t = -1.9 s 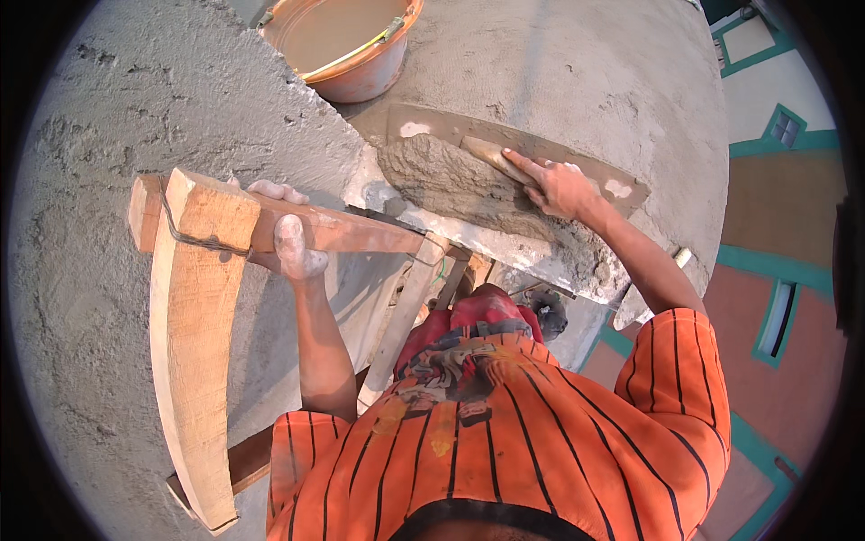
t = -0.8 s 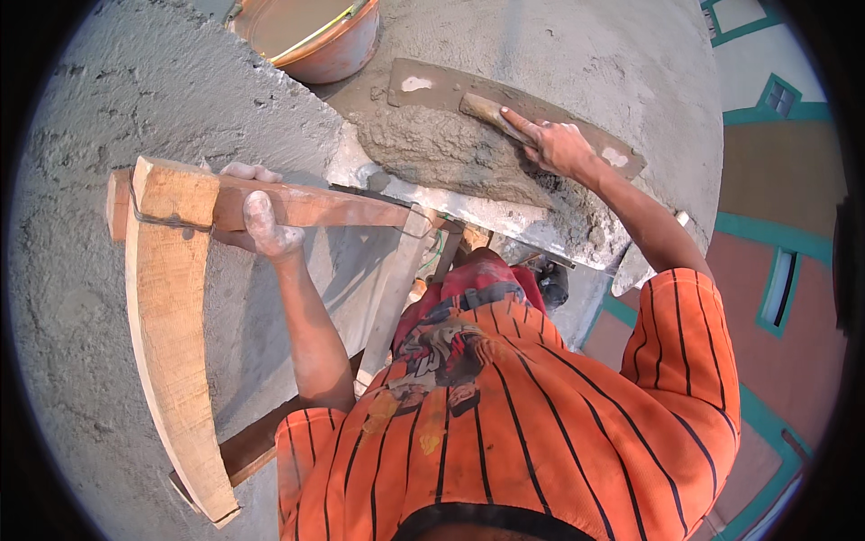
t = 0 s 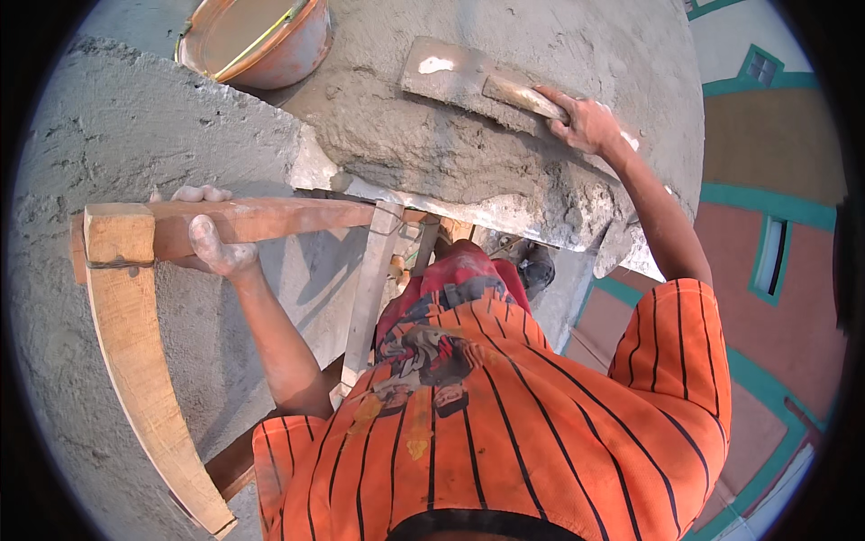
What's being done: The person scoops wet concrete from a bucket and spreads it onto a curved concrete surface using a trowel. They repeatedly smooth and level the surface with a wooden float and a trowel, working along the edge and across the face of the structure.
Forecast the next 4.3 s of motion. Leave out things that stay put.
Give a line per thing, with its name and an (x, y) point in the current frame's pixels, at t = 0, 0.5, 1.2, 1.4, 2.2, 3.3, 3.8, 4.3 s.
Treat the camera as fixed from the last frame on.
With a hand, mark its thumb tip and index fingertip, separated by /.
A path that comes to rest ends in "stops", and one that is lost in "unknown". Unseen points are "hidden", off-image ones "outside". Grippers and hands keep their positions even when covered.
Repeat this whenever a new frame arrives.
long plastering float with wooden handle: (527, 100) (523, 108) (513, 95) (532, 124) (436, 123) (552, 100) (511, 109) (564, 110)
left hand: (203, 218)/(158, 198) (199, 222)/(160, 198) (208, 198)/(171, 188) (206, 206)/(164, 188) (206, 221)/(163, 197) (211, 227)/(161, 206) (207, 220)/(157, 199) (206, 234)/(158, 209)
right hand: (556, 122)/(541, 82) (534, 138)/(520, 101) (537, 139)/(526, 99) (562, 146)/(556, 111) (447, 121)/(436, 99) (557, 102)/(559, 83) (521, 107)/(519, 81) (575, 118)/(576, 93)

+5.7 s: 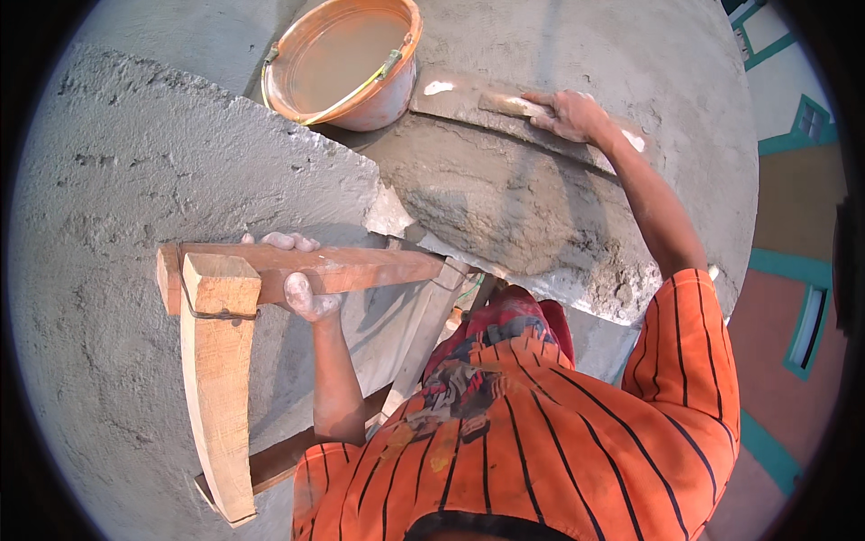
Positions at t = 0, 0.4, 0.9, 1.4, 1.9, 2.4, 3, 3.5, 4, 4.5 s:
long plastering float with wooden handle: (527, 115) (525, 118) (526, 129) (523, 166) (523, 166) (523, 166) (523, 166) (502, 160) (510, 82) (582, 154)
orange plastic bucket: (342, 64) (342, 64) (342, 64) (342, 64) (332, 67) (322, 64) (303, 66) stops
left hand: (298, 277)/(245, 239) (288, 279)/(244, 240) (287, 281)/(241, 240) (288, 288)/(241, 241) (308, 294)/(253, 248) (309, 289)/(255, 243) (306, 280)/(255, 236) (306, 284)/(252, 240) (307, 277)/(254, 235) (297, 279)/(245, 239)
right hand: (536, 120)/(526, 93) (533, 117)/(525, 95) (534, 133)/(524, 103) (362, 105)/(340, 78) outside/(238, 1) outside (422, 52)/(419, 33) (505, 163)/(495, 136) (486, 55)/(492, 41) (596, 163)/(592, 132)

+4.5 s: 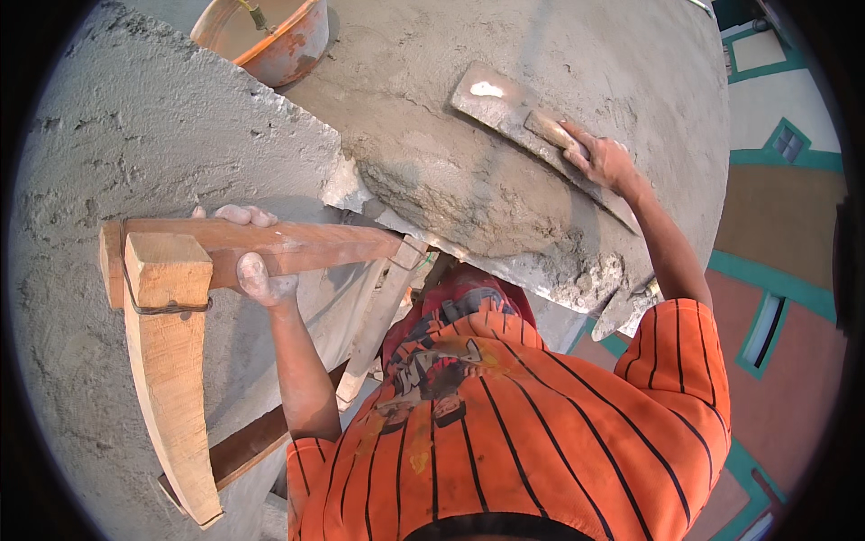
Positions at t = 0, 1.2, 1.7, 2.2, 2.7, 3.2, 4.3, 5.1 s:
long plastering float with wooden handle: (551, 142) (633, 165) (542, 64) (586, 113) (537, 58) (659, 190) (528, 58) (653, 192)
left hand: (253, 260)/(197, 215) (240, 269)/(190, 217) (245, 286)/(191, 227) (244, 285)/(195, 230) (240, 301)/(184, 235) (246, 273)/(192, 224) (260, 279)/(191, 226) (243, 269)/(191, 222)
right hand: (567, 152)/(565, 121) (647, 149)/(652, 147) (545, 50)/(556, 41) (603, 133)/(606, 109) (537, 41)/(543, 25) (666, 162)/(677, 164) (531, 29)/(539, 18) (672, 175)/(679, 177)

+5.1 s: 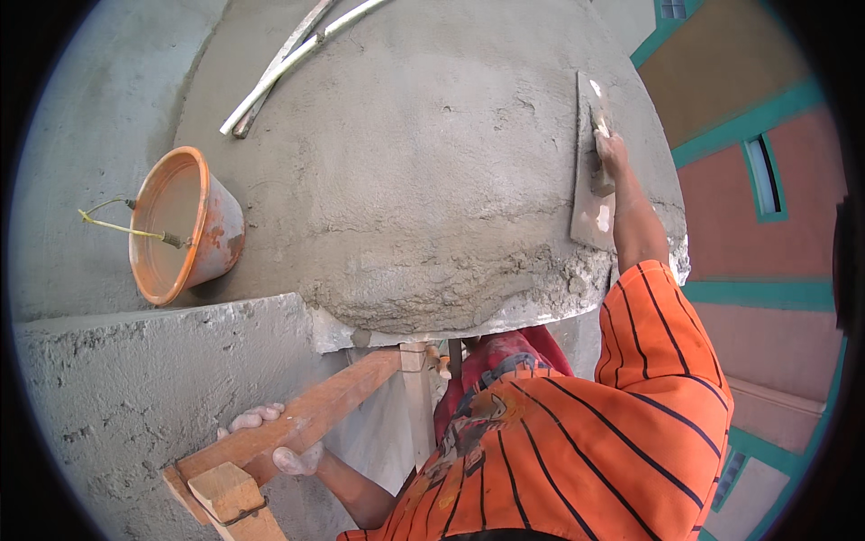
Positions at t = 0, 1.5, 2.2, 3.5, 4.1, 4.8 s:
long plastering float with wooden handle: (595, 156) (475, 127) (546, 109) (519, 141) (449, 113) (375, 146)
left hand: (277, 447)/(219, 425) (297, 483)/(239, 464) (270, 475)/(227, 451) (271, 455)/(218, 428) (293, 468)/(216, 430) (308, 476)/(227, 443)
right hand: (600, 131)/(608, 126) (473, 114)/(475, 95) (538, 97)/(545, 86) (510, 126)/(520, 110) (438, 85)/(454, 85) (356, 109)/(376, 104)

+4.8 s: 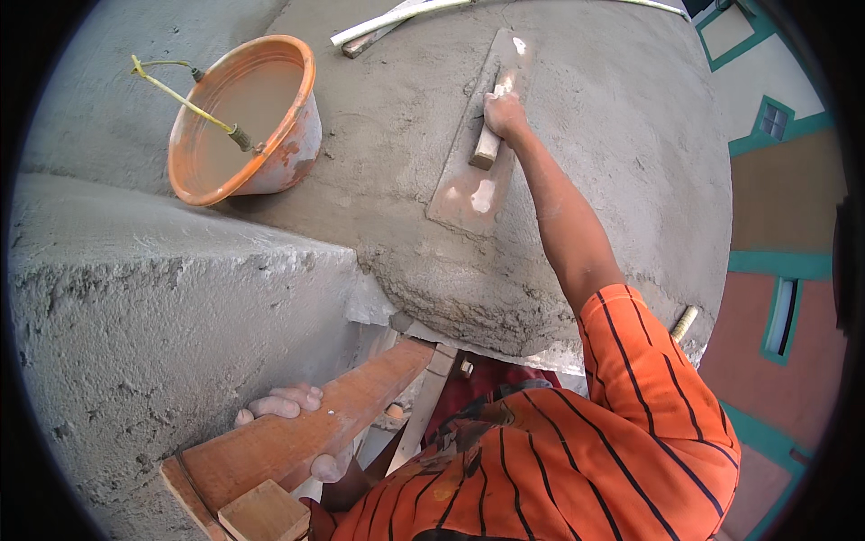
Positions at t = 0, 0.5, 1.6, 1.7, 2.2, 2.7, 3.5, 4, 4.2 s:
long plastering float with wooden handle: (487, 131) (420, 115) (509, 230) (491, 217) (474, 166) (487, 202) (497, 135) (467, 187) (479, 220)
left hand: (331, 478)/(231, 409) (345, 481)/(239, 417) (321, 423)/(239, 375) (324, 425)/(241, 375) (321, 427)/(238, 373) (325, 425)/(240, 373) (334, 450)/(239, 390) (330, 441)/(241, 387) (327, 438)/(241, 387)
right hand: (488, 87)/(505, 92) (409, 81)/(425, 88) (526, 250)/(526, 212) (510, 235)/(509, 200) (477, 155)/(487, 136) (497, 192)/(506, 168) (491, 123)/(502, 108) (470, 182)/(473, 161) (493, 219)/(493, 190)

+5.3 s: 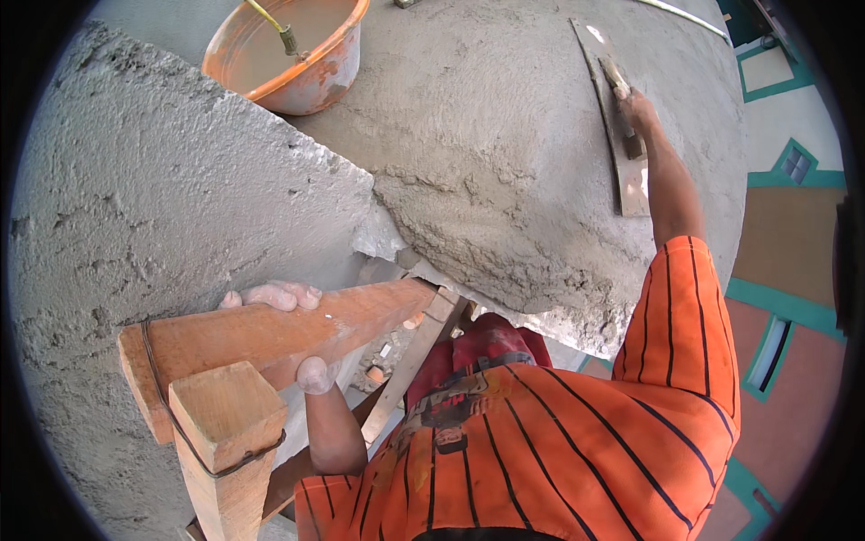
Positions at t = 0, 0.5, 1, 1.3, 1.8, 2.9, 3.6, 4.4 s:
long plastering float with wooden handle: (619, 108) (516, 131) (605, 213) (543, 196) (608, 221) (528, 206) (451, 153) (561, 201)
left hand: (318, 373)/(226, 296) (314, 354)/(227, 287) (305, 332)/(223, 274) (307, 315)/(234, 253) (302, 324)/(233, 266) (306, 336)/(232, 270) (287, 325)/(231, 259) (259, 316)/(251, 244)
right hand: (618, 88)/(628, 92) (518, 121)/(526, 100) (616, 223)/(624, 195) (554, 204)/(561, 179) (617, 233)/(627, 209) (534, 211)/(541, 181) (460, 160)/(469, 138) (569, 209)/(578, 183)

